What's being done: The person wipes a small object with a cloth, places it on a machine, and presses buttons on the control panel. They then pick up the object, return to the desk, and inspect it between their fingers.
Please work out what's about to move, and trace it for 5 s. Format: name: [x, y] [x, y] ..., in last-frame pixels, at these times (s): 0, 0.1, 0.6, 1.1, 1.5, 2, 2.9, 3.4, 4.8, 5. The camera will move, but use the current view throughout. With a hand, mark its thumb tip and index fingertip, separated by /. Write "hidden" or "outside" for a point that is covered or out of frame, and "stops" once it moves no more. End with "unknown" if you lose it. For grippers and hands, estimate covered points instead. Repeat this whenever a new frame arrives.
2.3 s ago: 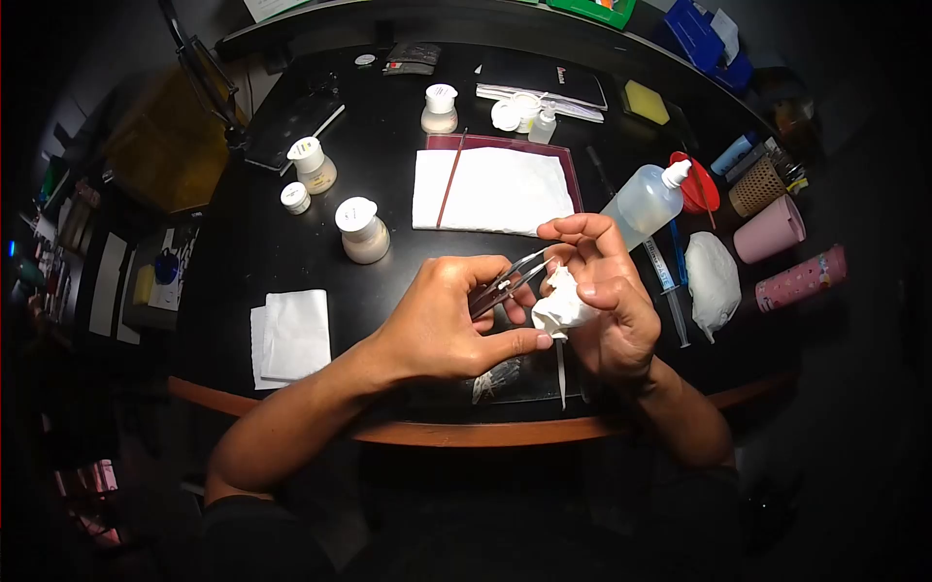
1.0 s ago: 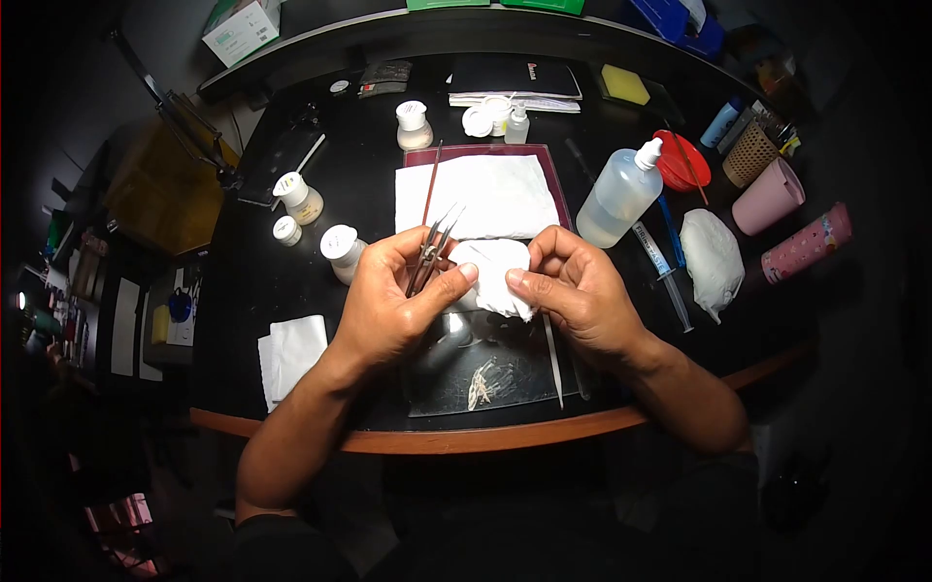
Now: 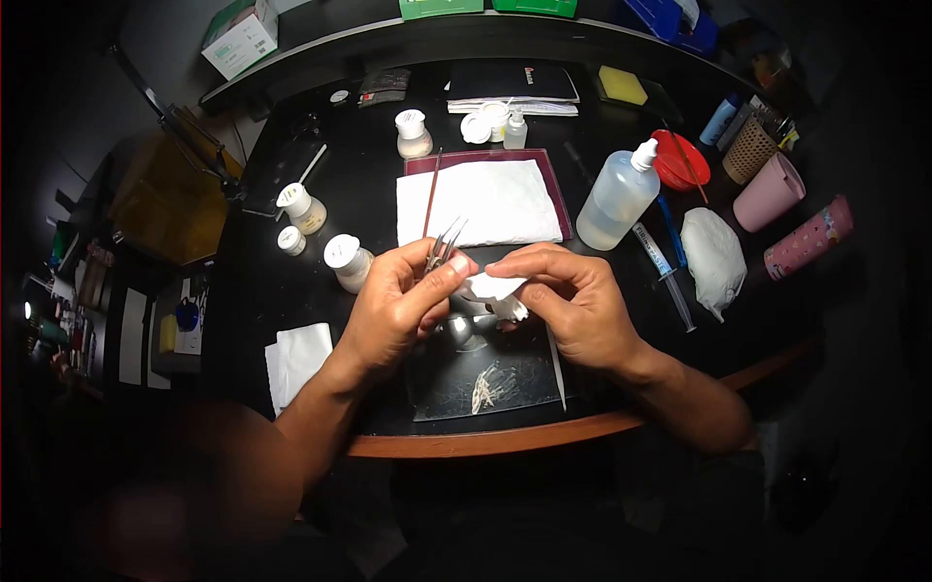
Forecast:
metal tweezers: [440, 256] [437, 267] [444, 274] [454, 280] [432, 262] [441, 277] [415, 264] [417, 262] [419, 267] [436, 239]
small crumpled white tissue: [492, 294] [497, 294] [499, 297] [516, 300] [523, 293] [530, 297] [670, 149] [678, 142] [713, 145] [624, 178]
left hand: [462, 265]/[472, 277] [483, 285]/[479, 280] [488, 304]/[478, 291] [489, 297]/[480, 299] [472, 269]/[475, 281] [480, 303]/[468, 307] [457, 276]/[449, 284] [456, 276]/[446, 286] [394, 242]/[466, 245] [423, 213]/[473, 218]
right hand: [522, 290]/[494, 277] [525, 291]/[494, 277] [505, 299]/[499, 286] [494, 300]/[489, 294] [506, 289]/[500, 289] [500, 309]/[497, 303] [674, 151]/[669, 143] [678, 147]/[675, 139] [693, 116]/[684, 117] [589, 160]/[583, 161]

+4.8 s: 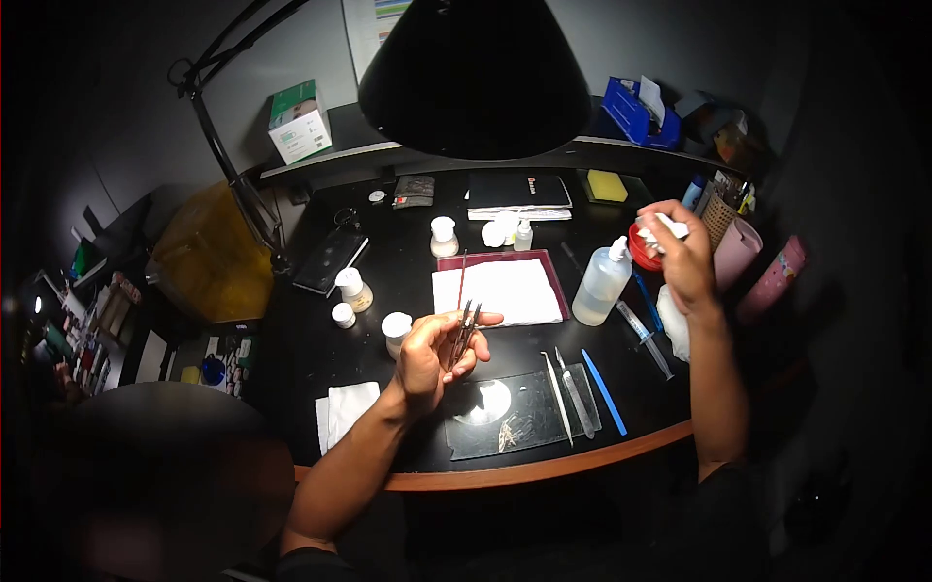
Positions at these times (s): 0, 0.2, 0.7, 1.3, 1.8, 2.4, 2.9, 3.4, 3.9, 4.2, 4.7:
metal tweezers: [465, 335] [474, 317] [480, 314] [480, 314] [492, 323] [490, 320] [487, 319] [485, 318] [484, 317] [481, 315] [476, 319]
small crumpled white tissue: [663, 233] [600, 267] [542, 336] [552, 335] [545, 342] [539, 353] [538, 356] [539, 357] [541, 356] [544, 351] [544, 338]
left hand: [449, 315]/[496, 320] [466, 297]/[499, 302] [471, 296]/[479, 287] [468, 293]/[478, 286] [488, 305]/[491, 294] [491, 313]/[494, 297] [488, 309]/[489, 293] [483, 305]/[484, 290] [481, 302]/[481, 289] [479, 301]/[479, 287] [461, 296]/[477, 286]
right hand: [647, 215]/[641, 217] [577, 258]/[573, 259] [522, 333]/[525, 325] [527, 333]/[527, 330] [523, 339]/[525, 333] [518, 347]/[522, 342] [520, 352]/[521, 346] [522, 353]/[522, 347] [525, 353]/[526, 348] [528, 348]/[529, 344] [524, 334]/[518, 333]

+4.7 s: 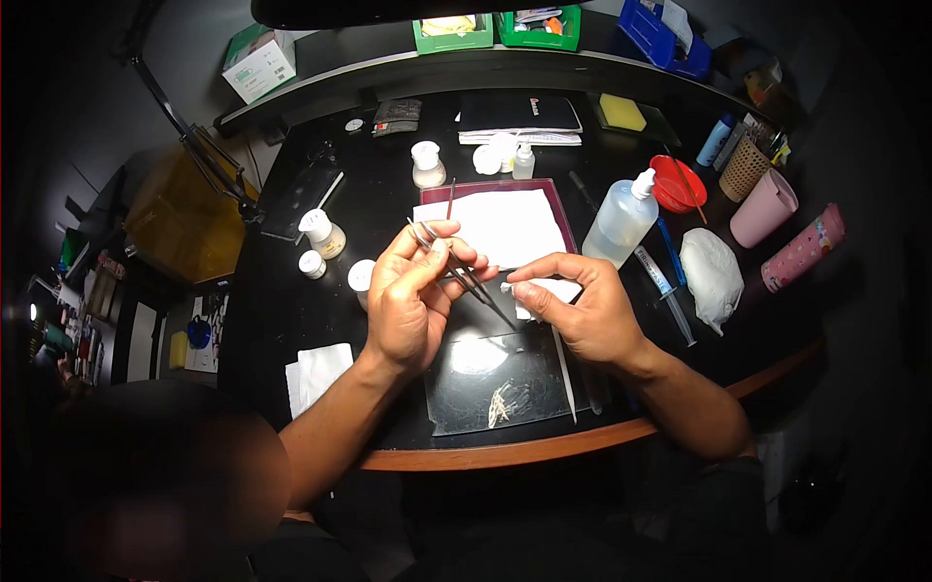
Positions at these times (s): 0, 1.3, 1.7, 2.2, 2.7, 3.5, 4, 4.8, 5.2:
metal tweezers: [457, 271] [454, 289] [450, 288] [444, 272] [449, 288] [442, 288] [455, 293] [488, 308] [489, 314]
small crumpled white tissue: [546, 295] [540, 297] [538, 299] [537, 298] [535, 303] [523, 316] [516, 333] [526, 320] [525, 326]
left hand: [436, 240]/[459, 226] [502, 297]/[503, 291] [503, 293]/[501, 292] [479, 279]/[495, 279] [502, 295]/[500, 293] [403, 230]/[452, 253] [415, 237]/[465, 260] [470, 263]/[510, 286] [476, 264]/[515, 288]
right hand: [520, 290]/[513, 287] [520, 292]/[518, 290] [519, 292]/[516, 287] [521, 290]/[518, 289] [518, 300]/[516, 293] [507, 316]/[505, 312] [498, 331]/[502, 323] [506, 320]/[511, 307] [506, 329]/[510, 315]

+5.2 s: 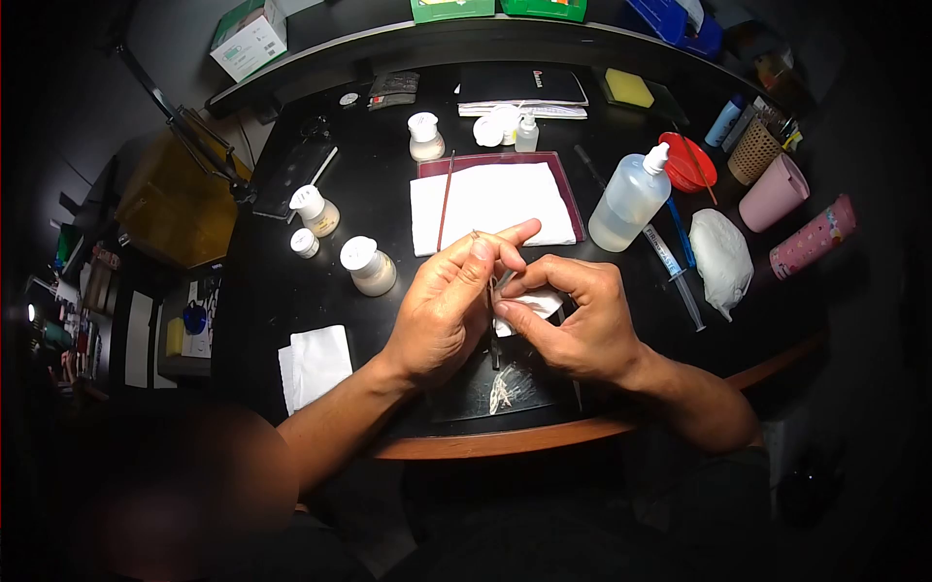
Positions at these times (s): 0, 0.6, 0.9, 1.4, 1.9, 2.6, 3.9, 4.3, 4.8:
metal tweezers: [491, 294] [478, 294] [476, 295] [476, 294] [478, 298] [475, 296] [457, 283] stops
small crumpled white tissue: [530, 307] [521, 324] [519, 326] [519, 328] [519, 328] hidden [522, 321] [520, 322] [522, 328]
left hand: [477, 239]/[520, 266] [449, 220]/[491, 245] [447, 218]/[489, 242] [446, 219]/[489, 238] [451, 222]/[494, 247] [449, 220]/[490, 246] [436, 213]/[473, 213] unknown
right hand: [509, 310]/[514, 295] [502, 328]/[503, 318] stops

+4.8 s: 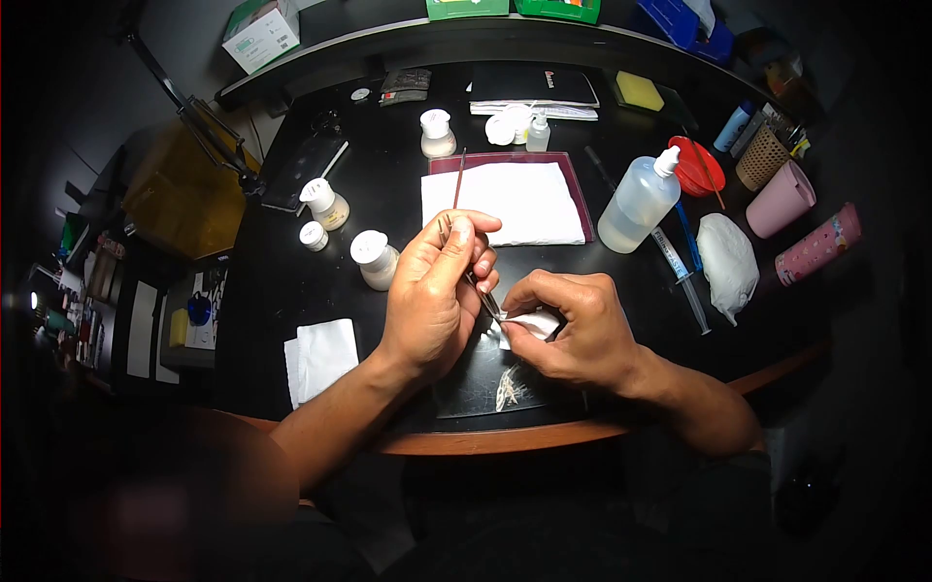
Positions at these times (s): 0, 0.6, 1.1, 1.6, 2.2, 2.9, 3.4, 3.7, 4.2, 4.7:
metal tweezers: [475, 282] [468, 276] [469, 277] [461, 268] [480, 246] [497, 235] [484, 230] [456, 197] [500, 248] [501, 242]
small crumpled white tissue: [532, 326] [534, 325] [537, 325] [532, 322] [550, 297] [556, 277] [544, 286] [550, 276] [536, 304] [541, 309]
left hand: [464, 218]/[494, 226] [455, 214]/[487, 220] [454, 212]/[486, 219] [428, 203]/[477, 213] [465, 220]/[504, 212] [514, 265]/[526, 214] [490, 242]/[509, 223] [456, 216]/[481, 197] [497, 233]/[516, 248] [495, 237]/[518, 250]
right hand: [515, 325]/[518, 309] [518, 325]/[519, 310] [520, 324]/[522, 310] [513, 324]/[514, 315] [521, 296]/[528, 288] [535, 270]/[547, 277] [527, 277]/[539, 287] [533, 266]/[543, 279] [518, 296]/[537, 298] [520, 305]/[541, 303]

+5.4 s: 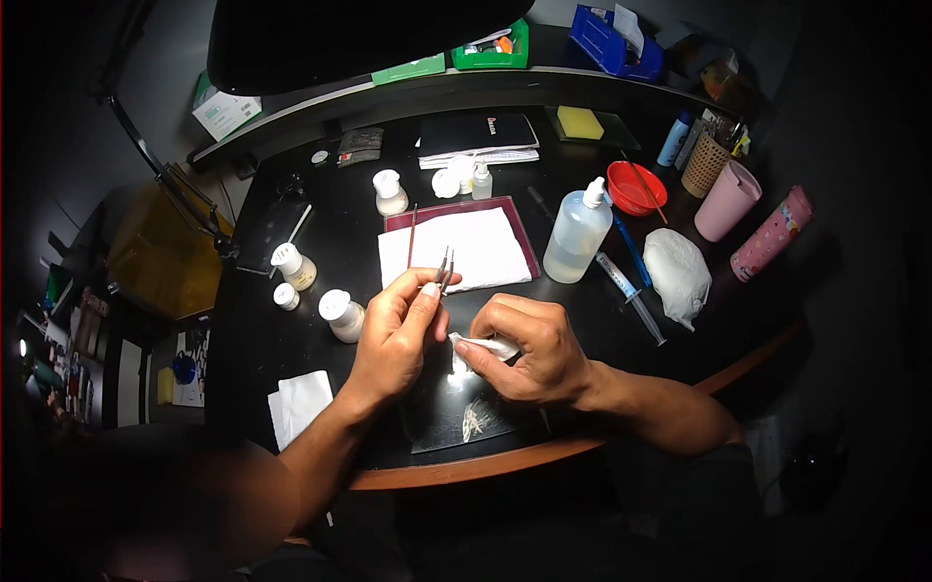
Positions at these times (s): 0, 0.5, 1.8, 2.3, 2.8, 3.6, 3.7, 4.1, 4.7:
left hand: [435, 282]/[461, 282] [436, 287]/[461, 294] [439, 292]/[465, 292] [437, 300]/[465, 294] [444, 297]/[463, 311] [439, 296]/[463, 306] [436, 293]/[460, 304] [446, 316]/[433, 312] [419, 303]/[408, 302]
right hand: [467, 347]/[483, 343] [466, 351]/[482, 346] [465, 352]/[481, 348] [465, 352]/[482, 349] [464, 352]/[479, 348] [465, 351]/[480, 347] [465, 348]/[480, 343] [471, 340]/[485, 335] [478, 321]/[497, 322]

